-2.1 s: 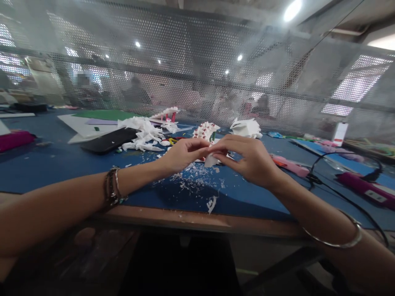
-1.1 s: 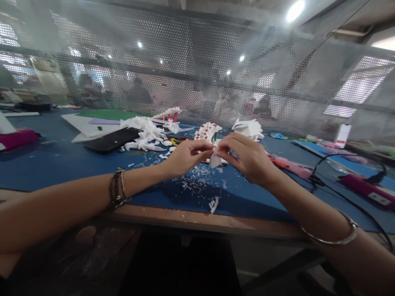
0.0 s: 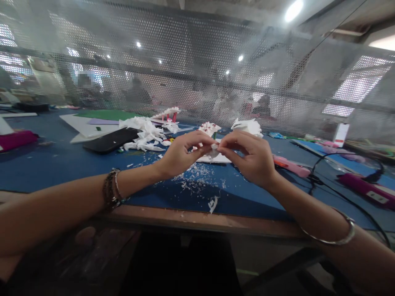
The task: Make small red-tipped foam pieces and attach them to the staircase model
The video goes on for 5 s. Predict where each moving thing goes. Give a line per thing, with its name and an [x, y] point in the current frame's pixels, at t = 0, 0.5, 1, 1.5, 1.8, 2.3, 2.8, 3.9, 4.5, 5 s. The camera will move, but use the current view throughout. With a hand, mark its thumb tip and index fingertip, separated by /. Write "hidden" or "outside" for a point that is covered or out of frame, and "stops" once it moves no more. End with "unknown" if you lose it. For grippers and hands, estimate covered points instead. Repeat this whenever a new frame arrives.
small white foam piece: [214, 150] [215, 149] [215, 148] [215, 149] [215, 149] [213, 152] [212, 159] [207, 143] stops
pink hot glue gun: [292, 167] [292, 167] [292, 167] [292, 167] [292, 167] [292, 167] hidden [246, 119] stops
left hand: [212, 148]/[218, 149] [214, 147]/[214, 147] [212, 147]/[215, 149] [216, 154]/[219, 151] [215, 153]/[219, 151] [212, 154]/[214, 153] [212, 163]/[212, 160] [207, 146]/[205, 146] [206, 145]/[204, 145] [208, 143]/[202, 141]
right hand: [218, 148]/[220, 152] [223, 149]/[220, 153] [222, 150]/[220, 155] [219, 153]/[221, 156] [219, 154]/[220, 156] [254, 130]/[256, 136] unknown

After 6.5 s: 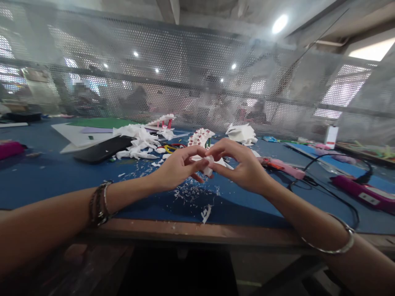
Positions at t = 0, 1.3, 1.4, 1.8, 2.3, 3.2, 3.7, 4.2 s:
left hand: [211, 162]/[211, 161] [212, 163]/[213, 163] [212, 162]/[213, 159] [211, 165]/[210, 160] [211, 168]/[209, 161] [206, 158]/[201, 152] stops
right hand: [208, 164]/[206, 158] [213, 164]/[207, 161] [214, 164]/[208, 160] [213, 167]/[207, 163] [214, 169]/[206, 164] [221, 154]/[215, 159] [220, 154]/[219, 157] [222, 153]/[221, 162]

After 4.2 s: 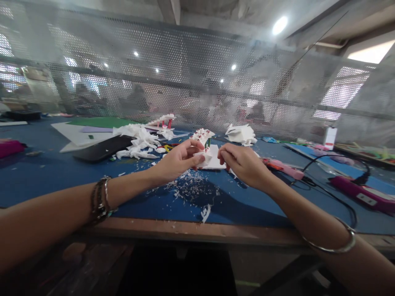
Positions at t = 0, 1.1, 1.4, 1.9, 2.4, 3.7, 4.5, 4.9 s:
small white foam piece: [205, 159] [205, 158] [206, 158] [207, 167] stops
left hand: [206, 157]/[203, 151] [207, 158]/[203, 151] [206, 158]/[204, 152] [211, 166]/[208, 156] [211, 166]/[210, 158] [209, 164]/[209, 158] stops
right hand: [222, 153]/[221, 163] [221, 151]/[225, 164] [216, 158]/[218, 152] [209, 168]/[206, 165] [212, 173]/[209, 169] [215, 173]/[205, 165] [215, 163]/[212, 168] [217, 157]/[218, 165]

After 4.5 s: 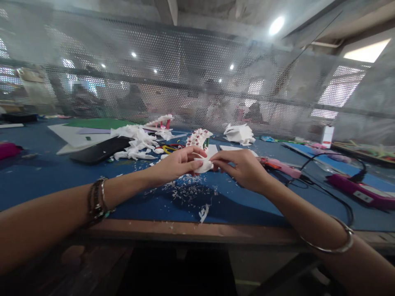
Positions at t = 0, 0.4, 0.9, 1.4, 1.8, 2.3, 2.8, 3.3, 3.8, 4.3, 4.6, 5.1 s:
small white foam piece: [205, 165] [205, 166] [204, 167] [202, 171] [204, 170] [204, 169] [205, 170] [207, 170] [204, 172] [205, 169] [203, 174] [203, 172]
left hand: [205, 163]/[206, 160] [206, 165]/[207, 161] [208, 164]/[206, 159] [212, 180]/[210, 173] [210, 176]/[203, 188] [210, 175]/[200, 190] [209, 175]/[203, 188] [208, 176]/[203, 188] [206, 177]/[198, 189] [204, 177]/[198, 187] [207, 179]/[198, 190] [210, 179]/[201, 188]
right hand: [213, 162]/[210, 168] [214, 157]/[216, 165] [207, 171]/[200, 166] [207, 170]/[203, 170] [207, 170]/[201, 171] [209, 167]/[200, 169] [211, 166]/[205, 169] [218, 159]/[222, 176] [205, 172]/[202, 173] [204, 177]/[201, 168] [203, 175]/[204, 175] [204, 172]/[206, 170]

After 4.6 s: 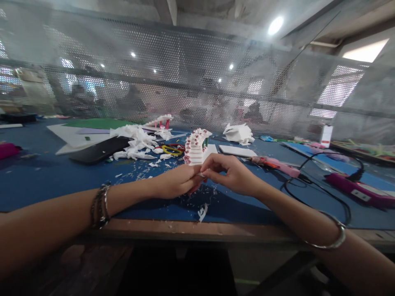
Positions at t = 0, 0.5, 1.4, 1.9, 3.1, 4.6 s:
small white foam piece: [202, 173] [203, 172] [203, 175] [205, 185] [202, 186] [201, 177]
left hand: [206, 178]/[198, 189] [209, 179]/[200, 187] [208, 179]/[198, 190] [212, 193]/[199, 202] [206, 192]/[198, 198] [210, 183]/[192, 195]
right hand: [202, 174]/[203, 175] [203, 171]/[205, 170] [201, 177]/[205, 178] [201, 191]/[203, 190] [199, 186]/[209, 192] [203, 177]/[215, 188]

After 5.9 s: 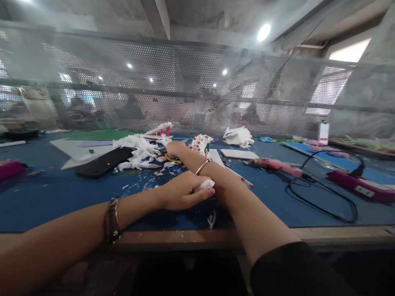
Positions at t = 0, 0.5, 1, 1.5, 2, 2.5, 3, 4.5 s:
small white foam piece: [207, 184] [208, 182] [204, 171] [196, 162] [194, 163] [196, 164] [196, 166] [199, 155]
yellow and red scissors: hidden [170, 136] [188, 124] [229, 161] [222, 169] [222, 175] [221, 178] [224, 179]
left hand: [215, 191]/[199, 197] [214, 189]/[199, 194] [211, 176]/[207, 186] [200, 166]/[202, 171] [199, 167]/[194, 174] [199, 168]/[191, 179] [198, 172]/[191, 180] [200, 155]/[200, 169]

